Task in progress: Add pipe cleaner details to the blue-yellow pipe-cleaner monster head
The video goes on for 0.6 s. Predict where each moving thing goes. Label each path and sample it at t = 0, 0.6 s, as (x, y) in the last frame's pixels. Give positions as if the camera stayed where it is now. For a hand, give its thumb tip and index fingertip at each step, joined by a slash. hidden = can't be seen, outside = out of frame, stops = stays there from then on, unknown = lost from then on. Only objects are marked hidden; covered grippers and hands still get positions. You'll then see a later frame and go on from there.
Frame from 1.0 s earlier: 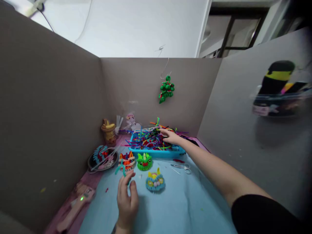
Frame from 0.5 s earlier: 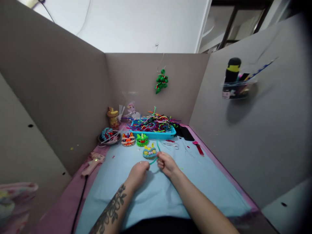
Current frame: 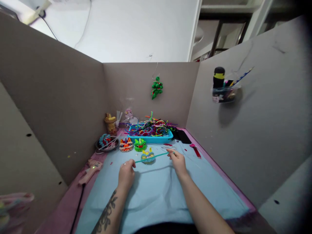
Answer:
left hand: (131, 168)/(135, 168) (129, 162)/(129, 159)

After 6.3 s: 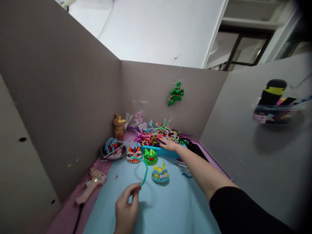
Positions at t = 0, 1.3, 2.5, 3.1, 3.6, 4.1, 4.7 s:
red and light blue pipe cleaner bunch: hidden hidden (227, 212) (223, 188) (223, 170) (205, 133) (158, 135)

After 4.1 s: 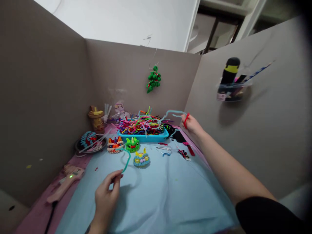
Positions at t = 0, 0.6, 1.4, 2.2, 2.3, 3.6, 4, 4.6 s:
red and light blue pipe cleaner bunch: (180, 117) (139, 125) hidden hidden hidden hidden hidden hidden
right hand: (181, 116)/(182, 118) (144, 129)/(138, 121) (190, 160)/(190, 159) (192, 159)/(188, 158) (189, 158)/(185, 157) (158, 143)/(159, 145) (156, 139)/(155, 139) (177, 136)/(178, 135)

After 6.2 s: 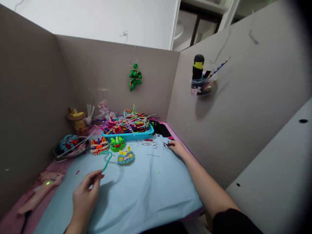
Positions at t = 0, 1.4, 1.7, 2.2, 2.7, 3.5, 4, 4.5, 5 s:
teal pipe cleaner: (110, 156) (110, 155) (112, 155) (111, 155) (111, 155) (110, 156) (126, 162) (133, 163) (114, 177)
left hand: (101, 176)/(100, 172) (101, 176)/(100, 172) (101, 175)/(100, 172) (101, 175)/(100, 172) (101, 175)/(100, 172) (100, 176)/(100, 172) (111, 184)/(116, 177) (109, 182)/(114, 177) (86, 187)/(92, 181)
right hand: (169, 147)/(167, 146) (165, 145)/(163, 145) (170, 140)/(168, 140) (163, 141)/(162, 141) (174, 136)/(173, 138) (173, 141)/(171, 141) (124, 171)/(124, 171) (152, 144)/(152, 146) (137, 158)/(136, 159)

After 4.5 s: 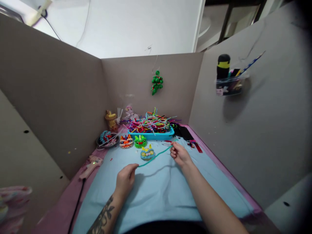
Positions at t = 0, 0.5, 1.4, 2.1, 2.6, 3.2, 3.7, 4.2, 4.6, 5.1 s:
teal pipe cleaner: (155, 157) (138, 166) (136, 168) (137, 163) (141, 171) (138, 174) (123, 168) (124, 168) (118, 168) (118, 166)
thin pale rod: hidden hidden hidden hidden hidden hidden hidden hidden (158, 137) (138, 159)
left hand: (135, 169)/(139, 166) (119, 169)/(122, 166) (113, 169)/(112, 165) (109, 169)/(106, 167) (106, 171)/(101, 171) (133, 174)/(135, 165) (142, 171)/(143, 175) (144, 172)/(145, 178) (141, 165)/(141, 164) (142, 163)/(144, 160)
right hand: (172, 142)/(172, 144) (158, 153)/(157, 155) (161, 158)/(159, 159) (165, 155)/(165, 158) (175, 166)/(174, 170) (158, 171)/(156, 174) (173, 143)/(171, 144) (164, 142)/(163, 143) (166, 144)/(162, 139) (149, 164)/(142, 159)

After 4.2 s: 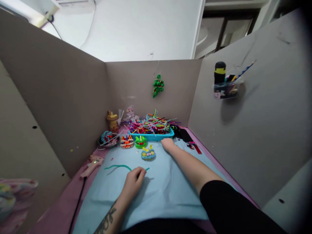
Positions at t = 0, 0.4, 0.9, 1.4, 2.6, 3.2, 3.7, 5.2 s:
teal pipe cleaner: (126, 166) (121, 166) (120, 164) (122, 165) (123, 165) (122, 167) (127, 164) (126, 168)
thin pale rod: hidden (159, 137) (140, 158) (142, 162) (140, 157) (140, 159) (140, 160) (146, 162)
left hand: (145, 171)/(146, 177) (143, 164)/(143, 163) (144, 163)/(145, 160) (146, 164)/(148, 164) (147, 163)/(147, 166) (147, 164)/(148, 163) (148, 166)/(150, 165) (148, 163)/(150, 165)
right hand: (164, 143)/(163, 145) (167, 144)/(163, 140) (150, 163)/(144, 158) (149, 164)/(146, 162) (149, 163)/(147, 162) (150, 161)/(146, 159) (150, 163)/(147, 162) (151, 162)/(150, 166)

